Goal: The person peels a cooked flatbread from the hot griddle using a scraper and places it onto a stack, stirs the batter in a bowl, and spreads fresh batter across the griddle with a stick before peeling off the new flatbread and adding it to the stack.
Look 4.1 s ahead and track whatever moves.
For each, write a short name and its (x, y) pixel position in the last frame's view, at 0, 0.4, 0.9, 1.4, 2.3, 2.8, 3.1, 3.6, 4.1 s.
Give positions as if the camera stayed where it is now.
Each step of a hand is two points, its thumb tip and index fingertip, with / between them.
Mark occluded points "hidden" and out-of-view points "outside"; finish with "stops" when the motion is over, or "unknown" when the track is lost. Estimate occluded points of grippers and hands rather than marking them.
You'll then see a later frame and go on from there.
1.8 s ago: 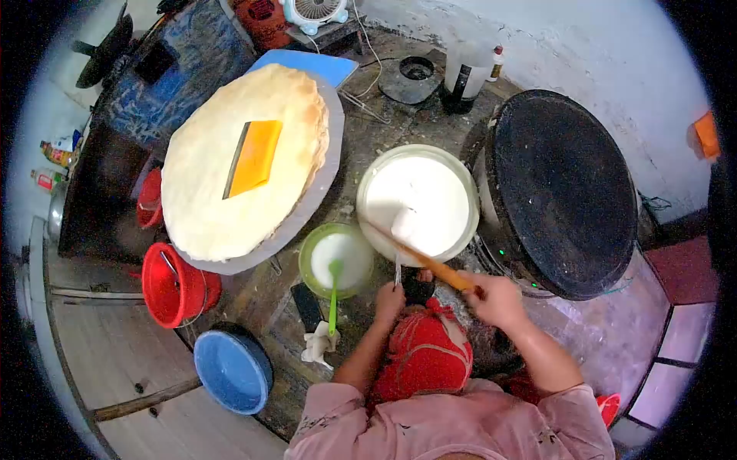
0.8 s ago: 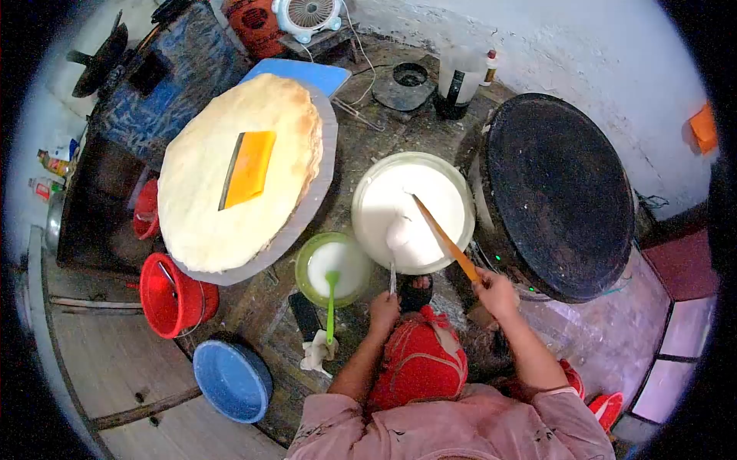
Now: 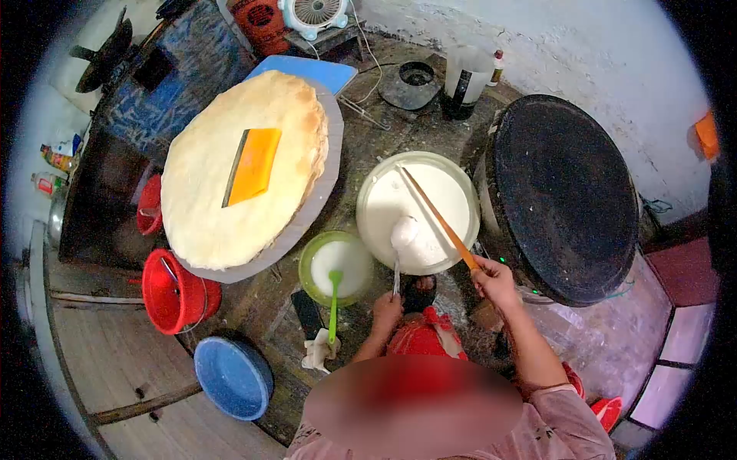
long wooden spreading stick: (442, 222) (440, 237) (441, 226) (449, 224) (458, 235) (452, 222) (456, 222) (462, 216) (389, 270)
right hand: (472, 273)/(471, 260) (469, 275)/(471, 263) (464, 266)/(468, 256) (471, 268)/(473, 259) (481, 282)/(489, 271) (472, 265)/(476, 256) (476, 268)/(481, 258) (493, 283)/(497, 269) (441, 289)/(434, 282)

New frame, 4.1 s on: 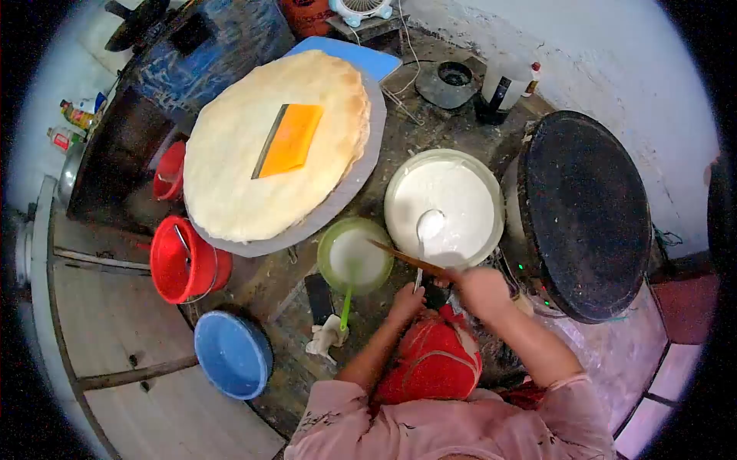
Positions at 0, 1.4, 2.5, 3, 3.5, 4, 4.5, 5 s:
long wooden spreading stick: (417, 262) (400, 273) (491, 270) (517, 259) (536, 254) (543, 254) (537, 253) (534, 253)
green silicone spatula: (348, 298) hidden hidden (429, 183) (461, 192) (438, 179) (434, 176) (452, 181)
left hand: (422, 287)/(420, 294) (361, 299)/(358, 297) (398, 236)/(395, 238) (427, 205)/(422, 203) (449, 201)/(446, 196) (428, 197)/(426, 194) (417, 191)/(418, 186) (432, 192)/(436, 186)
right hand: (465, 287)/(459, 280) (437, 290)/(431, 281) (525, 342)/(530, 334) (548, 336)/(553, 329) (558, 337)/(562, 332) (563, 339)/(569, 334) (559, 338)/(566, 334) (555, 338)/(562, 335)

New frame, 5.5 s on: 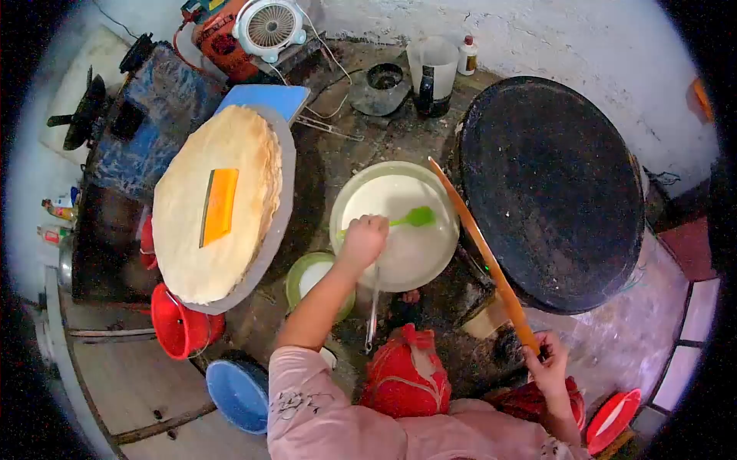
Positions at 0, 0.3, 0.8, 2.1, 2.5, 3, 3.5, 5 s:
long wooden spreading stick: (488, 256) (488, 259) (493, 254) (507, 316) (495, 301) (490, 288) (469, 281) (493, 249)
green silicone spatula: (397, 222) (383, 210) (393, 169) hidden (364, 250) (400, 261) (324, 300) (436, 226)
left hand: (377, 237)/(386, 221) (359, 228)/(369, 209) (381, 171)/(377, 173) (367, 300)/(359, 301) (361, 287)/(364, 282) (390, 290)/(386, 286) (330, 315)/(335, 319) (432, 251)/(430, 258)
right hand: (524, 352)/(532, 344) (528, 355)/(534, 348) (537, 354)/(544, 344) (541, 393)/(551, 383) (534, 384)/(542, 374) (529, 372)/(537, 362) (515, 366)/(522, 356) (526, 350)/(533, 343)

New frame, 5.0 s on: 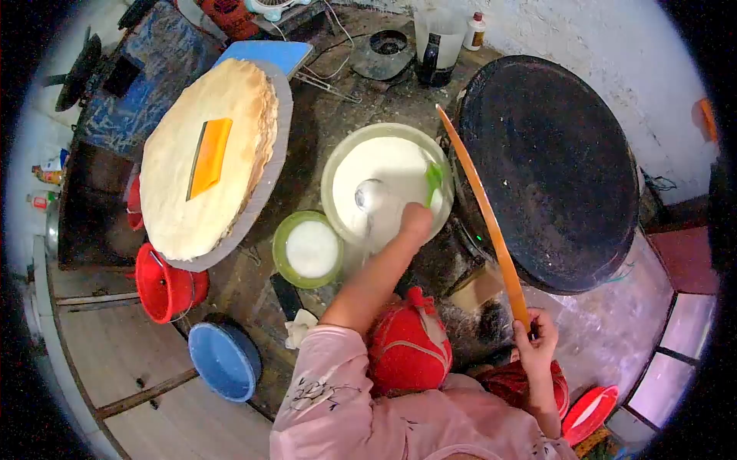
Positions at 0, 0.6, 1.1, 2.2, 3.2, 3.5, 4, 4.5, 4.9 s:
long wooden spreading stick: (489, 216) (481, 226) (471, 223) (476, 234) (451, 258) (440, 261) (438, 257) (447, 259) (446, 262)
green silicone spatula: (431, 191) (393, 249) (364, 221) (390, 182) (420, 268) (422, 325) (387, 339) (351, 333) (311, 277)
left hand: (425, 216)/(423, 223) (365, 261)/(363, 258) (326, 230)/(324, 226) (330, 186)/(326, 186) (351, 241)/(356, 255) (366, 266)/(378, 283) (359, 266)/(375, 282) (336, 274)/(357, 286) (322, 278)/(320, 279)
right hand: (517, 323)/(524, 316) (516, 330)/(522, 322) (515, 316)/(522, 304) (516, 330)/(523, 319) (495, 330)/(496, 314) (484, 333)/(480, 317) (482, 326)/(479, 317) (484, 323)/(483, 312) (476, 325)/(479, 307)

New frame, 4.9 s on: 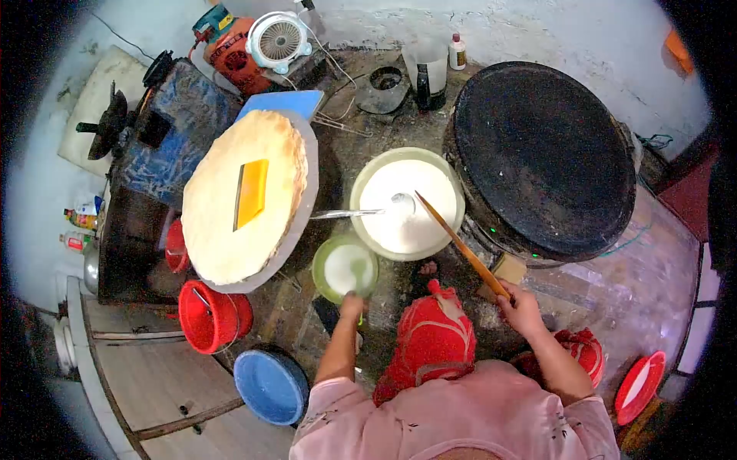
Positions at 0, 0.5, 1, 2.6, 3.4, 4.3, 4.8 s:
long wooden spreading stick: (463, 247) (460, 243) (467, 232) (492, 230) stops
metal ladle: (360, 213) (360, 213) (398, 236) (419, 255) (418, 238) (418, 251) (419, 227)
green silicone spatula: (351, 282) (455, 284) stops
left hand: (360, 294)/(359, 296) (333, 225)/(330, 205) (393, 250)/(400, 255) (404, 267)/(409, 273) (390, 262)/(386, 267) (403, 266)/(409, 271) (398, 255)/(392, 256)
right hand: (501, 298)/(500, 282) (496, 295)/(494, 286) (503, 296)/(504, 283) (524, 303)/(525, 288) (522, 301)/(525, 282) (520, 303)/(521, 287) (521, 303)/(523, 287)

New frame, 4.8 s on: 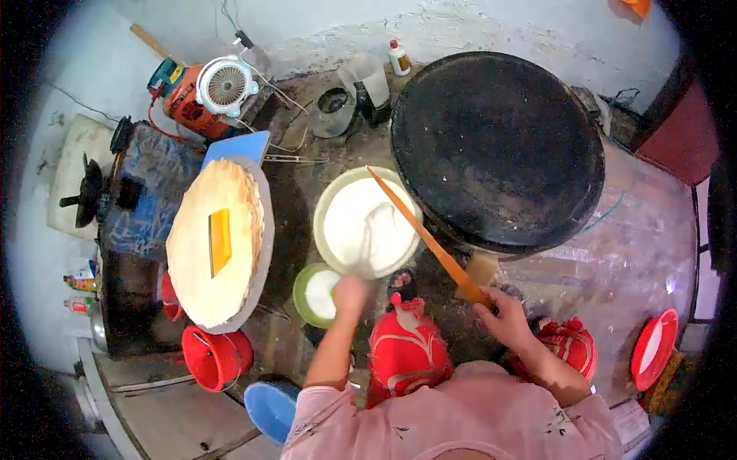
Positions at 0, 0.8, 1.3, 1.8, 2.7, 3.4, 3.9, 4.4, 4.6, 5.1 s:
long wooden spreading stick: (431, 240) (434, 228) (441, 218) (459, 217) (482, 246) (490, 221) (480, 242) (467, 244) (470, 240) (471, 231)
metal ladle: (366, 250) (358, 259) (335, 243) (334, 273) (366, 275) (273, 203) (363, 260) (365, 266) (375, 270) (305, 247)
left hand: (358, 277)/(354, 279) (345, 283)/(359, 284) (328, 276)/(345, 273) (329, 297)/(341, 296) (359, 291)/(371, 293) (263, 248)/(288, 241) (356, 290)/(355, 293) (365, 290)/(361, 289) (367, 281)/(377, 284) (296, 287)/(313, 282)
right hand: (478, 309)/(480, 292) (481, 302)/(482, 283) (486, 300)/(485, 286) (521, 293)/(513, 284) (528, 316)/(531, 299) (543, 291)/(545, 276) (532, 313)/(535, 297) (519, 310)/(519, 297) stops

